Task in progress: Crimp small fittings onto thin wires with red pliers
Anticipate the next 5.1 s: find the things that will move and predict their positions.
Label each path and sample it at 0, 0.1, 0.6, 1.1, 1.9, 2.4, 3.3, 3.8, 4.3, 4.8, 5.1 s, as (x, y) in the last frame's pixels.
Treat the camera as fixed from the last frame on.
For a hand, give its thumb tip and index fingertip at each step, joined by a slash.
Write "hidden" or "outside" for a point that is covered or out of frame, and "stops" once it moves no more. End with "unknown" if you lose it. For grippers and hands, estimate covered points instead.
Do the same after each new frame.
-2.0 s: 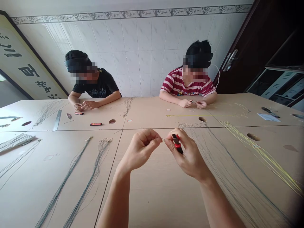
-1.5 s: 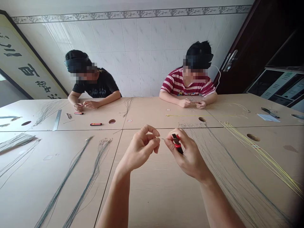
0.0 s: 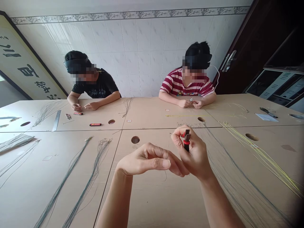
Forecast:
red and black pliers: (187, 141) (188, 140) (188, 141) (183, 146) (177, 146) (176, 146) (176, 146) (176, 146) (174, 139) stops
thin gray wire with small fitting: (168, 154) (167, 152) (158, 145) (151, 132) (163, 139) (160, 139) (161, 139) (161, 139) (156, 134) (152, 131) (154, 131)
left hand: (171, 164)/(181, 178) (169, 169)/(179, 184) (155, 169)/(159, 184) (114, 122)/(128, 115) (159, 138)/(164, 145) (158, 139)/(159, 146) (158, 140)/(160, 146) (158, 139)/(159, 146) (152, 137)/(154, 141) (149, 134)/(151, 138) (150, 135)/(153, 138)
right hand: (175, 136)/(176, 140) (176, 135)/(177, 140) (177, 135)/(178, 140) (175, 140)/(174, 144) (170, 143)/(169, 144) (171, 143)/(169, 145) (171, 144)/(169, 146) (170, 143)/(169, 146) (172, 141)/(171, 140) (174, 146)/(175, 148) (172, 144)/(173, 146)

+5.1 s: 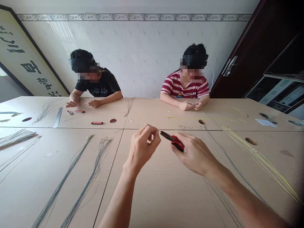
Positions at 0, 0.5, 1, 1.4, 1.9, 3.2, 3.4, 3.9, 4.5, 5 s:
red and black pliers: (175, 141) (175, 140) (175, 140) (178, 140) (185, 144) (183, 156) (183, 157) (183, 159) (189, 156) (191, 163)
thin gray wire with small fitting: (158, 131) (158, 131) (158, 131) (161, 131) (165, 135) (162, 151) (162, 152) (162, 153) (160, 148) (169, 162)
left hand: (154, 134)/(157, 138) (156, 134)/(159, 138) (156, 134)/(160, 138) (160, 137)/(164, 138) (160, 136)/(161, 144) (158, 132)/(147, 140) (158, 132)/(147, 141) (158, 133)/(146, 141) (151, 132)/(151, 143) (167, 164)/(158, 172)
right hand: (174, 145)/(176, 147) (174, 143)/(177, 148) (175, 144)/(178, 148) (178, 144)/(180, 148) (186, 148)/(190, 153) (187, 156)/(189, 161) (188, 157)/(189, 162) (189, 159)/(190, 165) (192, 157)/(196, 163) (195, 163)/(199, 168)

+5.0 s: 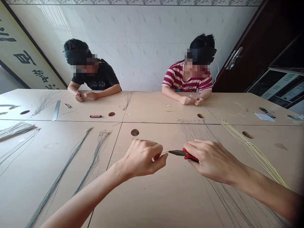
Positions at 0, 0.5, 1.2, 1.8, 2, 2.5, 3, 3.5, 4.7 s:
red and black pliers: (185, 154) (183, 158) (181, 155) (189, 144) (176, 141) (177, 133) (170, 138) (172, 140) (176, 140)
thin gray wire with small fitting: (164, 153) (162, 157) (160, 153) (139, 142) (142, 140) (157, 134) (159, 138) (159, 137) (163, 136)
left hand: (162, 154)/(152, 162) (152, 158)/(147, 162) (150, 154)/(146, 160) (134, 144)/(124, 150) (139, 140)/(134, 151) (150, 129)/(143, 141) (154, 131)/(146, 141) (156, 134)/(148, 144) (162, 136)/(161, 139)
right hand: (189, 154)/(193, 158) (187, 157)/(193, 161) (185, 154)/(190, 159) (189, 146)/(195, 150) (170, 143)/(173, 147) (164, 133)/(162, 132) (162, 137)/(161, 136) (163, 139)/(165, 143) (168, 137)/(169, 142)

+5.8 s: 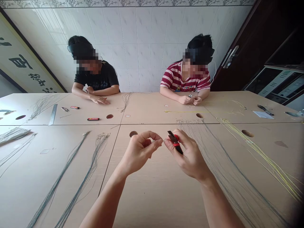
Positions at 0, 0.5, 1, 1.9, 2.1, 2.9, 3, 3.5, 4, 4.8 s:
red and black pliers: (175, 142) (177, 142) (176, 143) (176, 144) (175, 144) (175, 145) (176, 144) (180, 141) (182, 141) (184, 140)
thin gray wire with small fitting: (162, 141) (156, 139) (164, 142) (163, 145) (163, 145) (162, 144) (164, 144) (145, 131) (148, 133) (158, 133)
left hand: (161, 140)/(159, 145) (151, 131)/(150, 134) (161, 142)/(161, 145) (162, 142)/(160, 146) (161, 143)/(160, 146) (163, 140)/(160, 146) (163, 139)/(161, 146) (118, 118)/(120, 122) (133, 128)/(132, 119) (134, 122)/(145, 147)
right hand: (167, 141)/(171, 146) (169, 141)/(173, 146) (167, 141)/(171, 147) (167, 142)/(171, 148) (166, 142)/(171, 148) (166, 142)/(171, 148) (167, 142)/(172, 148) (173, 139)/(179, 145) (175, 139)/(181, 146) (175, 138)/(177, 143)

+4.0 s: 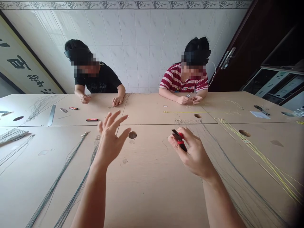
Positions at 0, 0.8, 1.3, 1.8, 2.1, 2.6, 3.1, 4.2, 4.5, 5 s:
red and black pliers: (179, 141) (181, 140) (182, 143) (200, 136) (194, 135) (182, 144) (183, 143) (178, 144) stops
thin gray wire with small fitting: (146, 134) (155, 133) (155, 137) (170, 146) (162, 146) (162, 136) (168, 135) (165, 137) stops
left hand: (131, 128)/(130, 120) (132, 122)/(143, 146) (144, 117)/(158, 119) (184, 152)/(187, 182) (158, 157)/(166, 209) (151, 120)/(167, 121) (164, 128)/(169, 140) (160, 137)/(160, 142) (161, 137)/(161, 142) (163, 135)/(161, 142)
right hand: (172, 139)/(178, 146) (172, 138)/(174, 143) (174, 140)/(176, 145) (186, 131)/(188, 135) (182, 133)/(183, 136) (172, 139)/(173, 143) (173, 138)/(175, 141) (169, 139)/(170, 143) stops

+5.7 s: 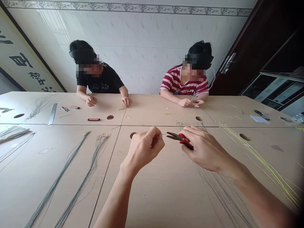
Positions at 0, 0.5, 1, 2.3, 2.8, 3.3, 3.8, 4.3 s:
red and black pliers: (182, 140) (182, 141) (183, 142) (185, 143) (181, 152) (193, 148) (170, 145) (166, 148)
thin gray wire with small fitting: (162, 135) (164, 136) (165, 136) (162, 136) (159, 148) (134, 147) (150, 152) (153, 149)
left hand: (157, 138)/(158, 142) (156, 138)/(159, 143) (156, 139)/(160, 143) (148, 122)/(146, 132) (155, 126)/(153, 132) (133, 123)/(132, 127) (138, 124)/(137, 127) (141, 123)/(142, 127)
right hand: (184, 142)/(186, 145) (184, 144)/(189, 148) (185, 144)/(191, 147) (187, 145)/(192, 151) (188, 152)/(188, 157) (195, 149)/(197, 156) (162, 146)/(163, 148) (155, 149)/(160, 154)

